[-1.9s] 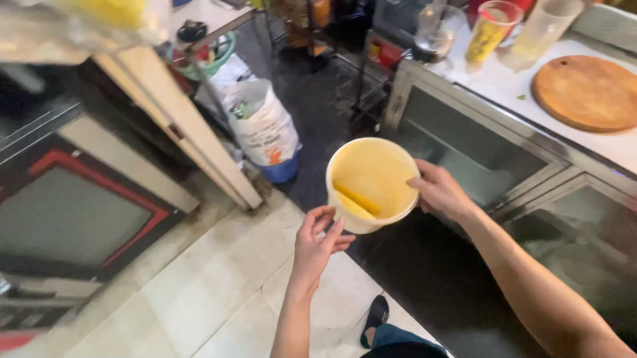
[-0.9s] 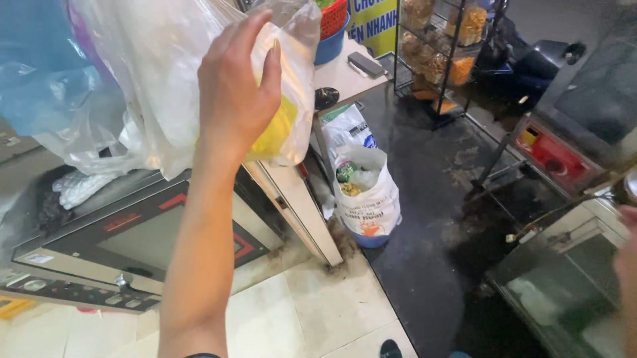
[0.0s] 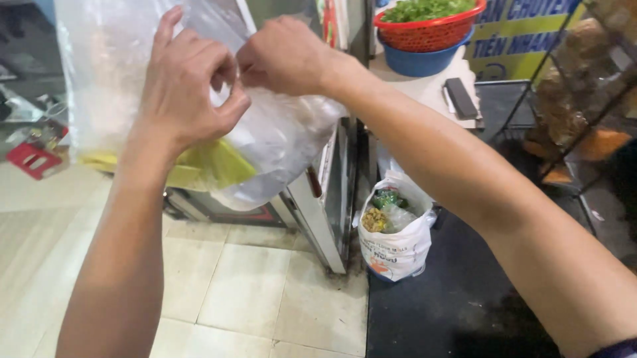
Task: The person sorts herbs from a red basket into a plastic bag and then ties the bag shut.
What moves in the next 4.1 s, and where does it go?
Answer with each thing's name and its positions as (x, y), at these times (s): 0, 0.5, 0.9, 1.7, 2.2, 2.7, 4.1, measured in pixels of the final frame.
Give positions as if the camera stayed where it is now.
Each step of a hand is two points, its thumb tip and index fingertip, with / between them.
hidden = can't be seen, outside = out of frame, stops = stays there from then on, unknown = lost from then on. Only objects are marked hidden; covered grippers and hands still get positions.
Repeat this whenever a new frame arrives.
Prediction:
clear plastic bag: (284, 124) (303, 95) (348, 49) (557, 77) (553, 46) (574, 36) (503, 13)
left hand: (238, 84)/(219, 86) (251, 42)/(243, 42) (289, 39)/outside (542, 37)/(535, 30) (477, 58)/(454, 65) (540, 33)/(537, 38) (515, 44)/(503, 53)
right hand: (252, 80)/(249, 72) (268, 45)/(282, 37) outside (636, 15)/outside outside/(636, 16) outside outside

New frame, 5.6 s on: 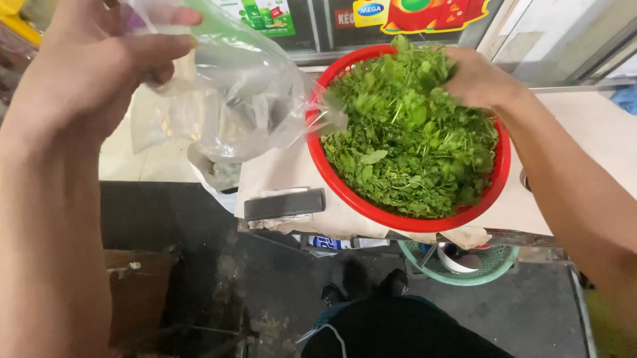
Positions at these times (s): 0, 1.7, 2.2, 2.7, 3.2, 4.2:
clear plastic bag: (234, 94) hidden hidden hidden (261, 159) (286, 181)
red plastic basket: (408, 139) (408, 139) (408, 139) (408, 139) (408, 139) (414, 88)
blue plastic basin: (392, 165) (392, 165) (392, 165) (392, 165) (392, 165) (477, 189)
bunch of green herbs: (410, 129) (388, 140) (388, 140) (388, 140) (388, 140) (418, 87)
right hand: (436, 93)/(422, 67) (293, 57)/(281, 45) (323, 131)/(323, 127) (328, 212)/(323, 203) (450, 142)/(452, 125) (553, 183)/(547, 176)

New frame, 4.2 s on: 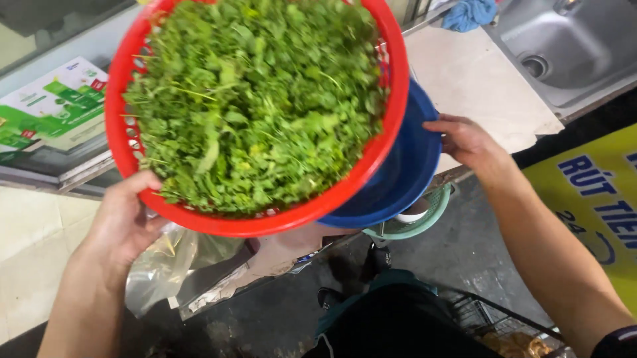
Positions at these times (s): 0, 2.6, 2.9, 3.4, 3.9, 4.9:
clear plastic bag: (177, 261) (175, 231) (145, 227) (174, 208) (178, 216) (164, 220)
red plastic basket: (257, 104) (330, 98) stops
blue plastic basin: (373, 159) (593, 25) (500, 43) stops
bunch of green herbs: (257, 104) (331, 93) (331, 93) (331, 93) (325, 92) (317, 95)
left hand: (162, 184)/(169, 175) (61, 204)/(64, 219) (36, 197)/(45, 166) (96, 174)/(74, 148) (108, 189)/(100, 155) (103, 188)/(90, 182)
right hand: (427, 124)/(422, 119) outside (563, 62)/(588, 42) (359, 136)/(332, 98) (332, 82)/(328, 47) (323, 89)/(307, 52)

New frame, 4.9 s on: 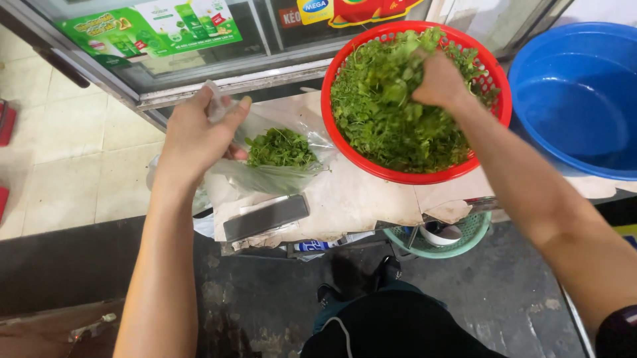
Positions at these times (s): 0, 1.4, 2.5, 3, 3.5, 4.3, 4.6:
clear plastic bag: (274, 151) (297, 168) (285, 164) (279, 165) (269, 174) (279, 161) (289, 158)
left hand: (247, 104)/(225, 98) (300, 31)/(296, 45) (203, 94)/(216, 103) (206, 118)/(217, 112) (200, 120)/(219, 118) (208, 112)/(226, 110) (214, 116)/(231, 113)
right hand: (416, 93)/(413, 55) (289, 136)/(276, 117) (314, 92)/(314, 92) (336, 122)/(346, 120) (329, 171)/(326, 164) (395, 97)/(399, 89) (402, 53)/(413, 31)

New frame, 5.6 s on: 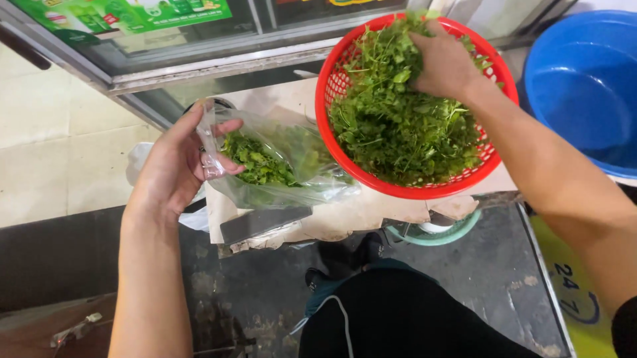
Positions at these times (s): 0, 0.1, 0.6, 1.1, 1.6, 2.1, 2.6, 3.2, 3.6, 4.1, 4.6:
clear plastic bag: (277, 161) (279, 162) (276, 155) (264, 155) (244, 136) (272, 158) (268, 165) (267, 166) (266, 176) (265, 169) (268, 158)
bunch of green herbs: (400, 99) (406, 97) (412, 113) (409, 110) (418, 86) (421, 73) (412, 71) (349, 73) (407, 113) stops
left hand: (194, 106)/(216, 105) (196, 105)/(219, 105) (201, 99)/(217, 95) (205, 86)/(195, 74) outside/(174, 9) (228, 134)/(194, 129) (198, 119)/(208, 117) (171, 111)/(199, 111) (148, 118)/(192, 123) (159, 124)/(186, 113) (133, 139)/(204, 121)
right hand: (416, 83)/(409, 33) (426, 79)/(418, 31) (419, 155)/(397, 112) (422, 143)/(402, 100) (436, 67)/(430, 39) (444, 50)/(440, 12) (445, 50)/(443, 22) (360, 35)/(349, 24) (268, 129)/(273, 101) (275, 194)/(253, 164) (288, 179)/(275, 169)

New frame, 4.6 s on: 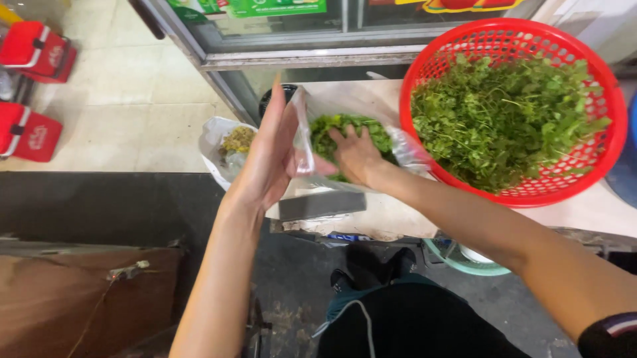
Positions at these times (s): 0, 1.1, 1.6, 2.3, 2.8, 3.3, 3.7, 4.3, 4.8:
clear plastic bag: (353, 139) (330, 153) (339, 157) (339, 157) (339, 157) (339, 157) (339, 157) (336, 151) (347, 146)
bunch of green herbs: (500, 119) (500, 119) (500, 119) (491, 112) (511, 97) (519, 96) (521, 94) (554, 71) (549, 46)
left hand: (270, 89)/(307, 93) (285, 125)/(284, 125) (450, 179)/(423, 176) (455, 174)/(415, 144) (453, 170)/(408, 141) (447, 187)/(419, 171) (361, 164)/(314, 141) (289, 123)/(290, 124) (267, 90)/(273, 92)
right hand: (352, 169)/(340, 157) (454, 80)/(443, 62) (513, 101)/(557, 76) (476, 150)/(486, 93) (530, 113)/(520, 69) (541, 102)/(533, 54) (540, 97)/(538, 53) (604, 71)/(592, 32) outside/(630, 20)

